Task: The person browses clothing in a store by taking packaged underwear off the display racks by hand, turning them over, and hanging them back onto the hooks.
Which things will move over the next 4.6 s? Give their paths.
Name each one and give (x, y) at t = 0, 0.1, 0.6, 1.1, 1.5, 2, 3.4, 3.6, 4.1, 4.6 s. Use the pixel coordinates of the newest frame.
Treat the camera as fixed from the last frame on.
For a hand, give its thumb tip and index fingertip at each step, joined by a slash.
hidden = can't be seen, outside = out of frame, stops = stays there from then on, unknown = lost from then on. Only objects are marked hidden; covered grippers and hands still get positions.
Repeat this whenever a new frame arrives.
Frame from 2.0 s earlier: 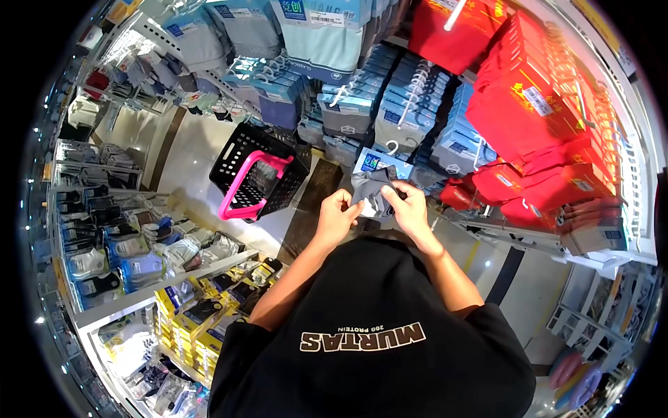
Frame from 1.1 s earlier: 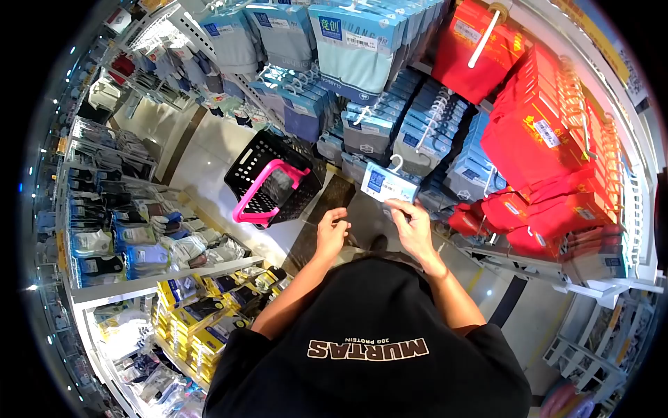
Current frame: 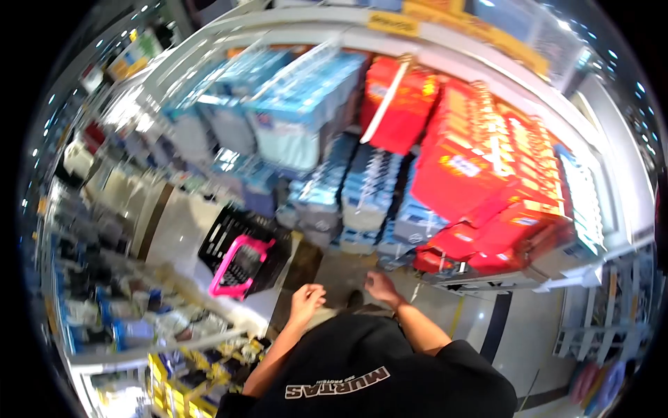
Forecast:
purple-blue underwear pack with blue header: (258, 195) (258, 195) (258, 195) (258, 195) (258, 195) (258, 195) (251, 192) (253, 193) (243, 225) (238, 225)
left hand: (319, 290)/(321, 288) (318, 285)/(320, 284) (351, 297)/(351, 296) (348, 296)/(347, 297) (337, 296)/(336, 296) (300, 280)/(303, 281) (222, 248)/(225, 243) (223, 246)/(222, 240) (215, 241)/(224, 237) (213, 230)/(220, 234)
right hand: (365, 283)/(367, 276) (376, 296)/(378, 289) (385, 306)/(381, 309) (393, 314)/(387, 307) (379, 302)/(376, 302) (351, 295)/(352, 294) (245, 201)/(254, 194) (247, 195)/(252, 191) (234, 209)/(243, 196) (215, 245)/(221, 230)

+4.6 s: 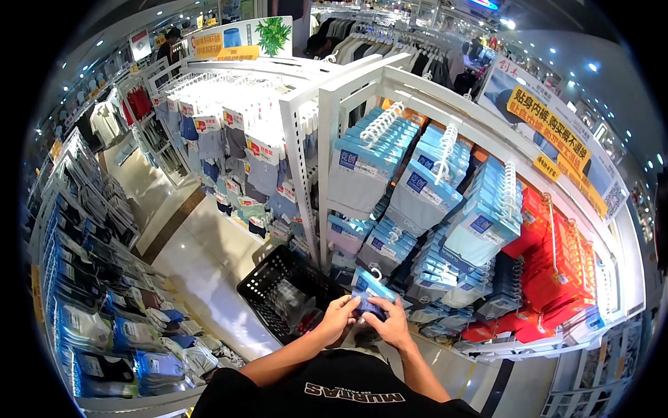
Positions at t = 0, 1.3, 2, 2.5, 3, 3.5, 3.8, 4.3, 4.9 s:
purple-blue underwear pack with blue header: (372, 294) (374, 295) (381, 276) (379, 283) (392, 269) (395, 275) (393, 270) (379, 264) (380, 264)
left hand: (358, 298)/(362, 304) (364, 298)/(369, 303) (382, 284)/(378, 285) (355, 293)/(356, 288) (360, 307)/(360, 300) (360, 301)/(359, 295) (363, 298)/(363, 293) (365, 293)/(361, 290) (364, 290)/(359, 289)
right hand: (367, 317)/(372, 301) (388, 295)/(387, 298) (399, 271)/(399, 276) (394, 274)/(393, 268) (402, 263)/(415, 246) (407, 273)/(418, 255) (407, 266)/(418, 251) (396, 264)/(404, 258) (409, 313)/(416, 308)

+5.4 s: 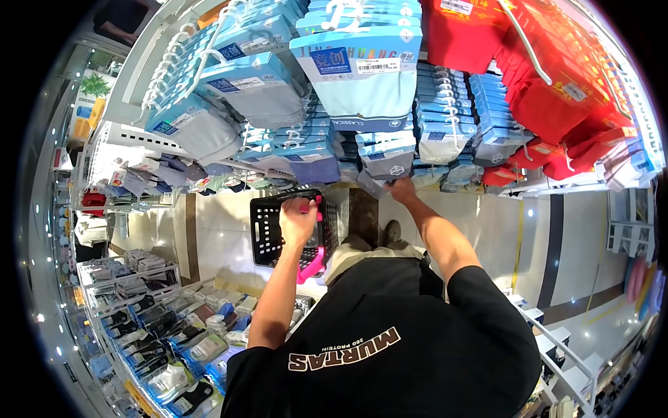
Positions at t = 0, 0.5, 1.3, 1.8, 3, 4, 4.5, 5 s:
light grey underwear pack with blue header: (373, 184) (377, 189) (389, 215) (379, 214) (377, 211) (383, 188) stops
left hand: (313, 203)/(307, 205) (314, 203)/(308, 205) (367, 219)/(375, 222) (368, 216)/(372, 219) (365, 223)/(369, 216) (305, 221)/(289, 207) stops
right hand: (382, 186)/(392, 182) (383, 189)/(389, 180) (413, 199)/(411, 188) (383, 233)/(386, 214) (398, 206)/(394, 212) (392, 194)/(385, 195) (399, 195)/(401, 187) (435, 177)/(449, 162)

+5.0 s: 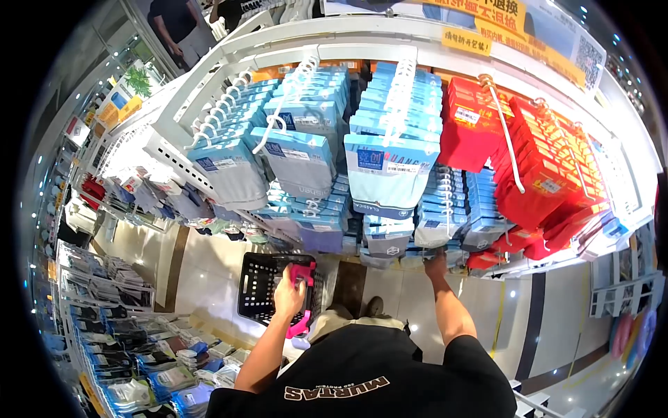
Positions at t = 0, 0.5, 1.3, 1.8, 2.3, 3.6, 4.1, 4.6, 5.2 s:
pale green underwear pack with blue header: (428, 256) (423, 259) (371, 290) (359, 291) (367, 289) (428, 268) (418, 258) stops
left hand: (302, 282)/(289, 264) (300, 282)/(287, 264) (364, 302)/(366, 305) (356, 296)/(368, 299) (359, 301)/(367, 299) (356, 310)/(356, 309) (357, 333)/(359, 330) (366, 342)/(361, 338) (367, 365)/(365, 358)
right hand: (424, 259)/(438, 246) (424, 271)/(431, 265) (393, 280)/(393, 265) (366, 300)/(366, 289) (376, 286)/(377, 289) (432, 263)/(435, 253) (423, 277)/(430, 273) (413, 347)/(413, 348) (415, 356)/(418, 356)

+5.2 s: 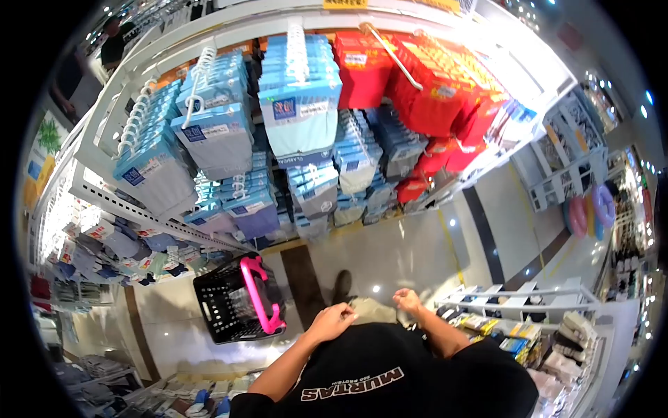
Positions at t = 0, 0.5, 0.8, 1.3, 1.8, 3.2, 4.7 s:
left hand: (356, 316)/(350, 313) (359, 300)/(351, 300) (425, 261)/(415, 261) (413, 253)/(404, 256) (427, 234)/(421, 234) (395, 218)/(392, 220) (436, 266)/(436, 267)
right hand: (393, 297)/(395, 295) (405, 265)/(405, 262) (401, 227)/(400, 224) (386, 199)/(392, 182) (400, 216)/(400, 208) (449, 282)/(451, 282) (487, 246)/(486, 248)

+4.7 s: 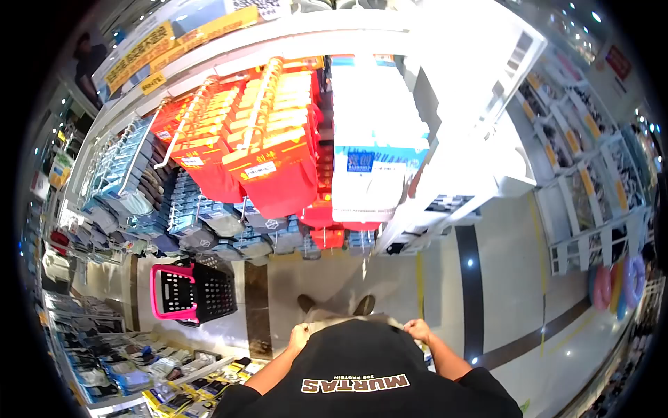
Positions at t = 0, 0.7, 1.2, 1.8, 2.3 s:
left hand: (308, 330)/(309, 330) (334, 342)/(341, 330) (310, 345)/(314, 338) (286, 347)/(287, 342) (269, 350)/(270, 349)
right hand: (403, 328)/(403, 330) (384, 329)/(390, 325) (371, 336)/(378, 331) (363, 326)/(370, 325) (347, 330)/(355, 328)

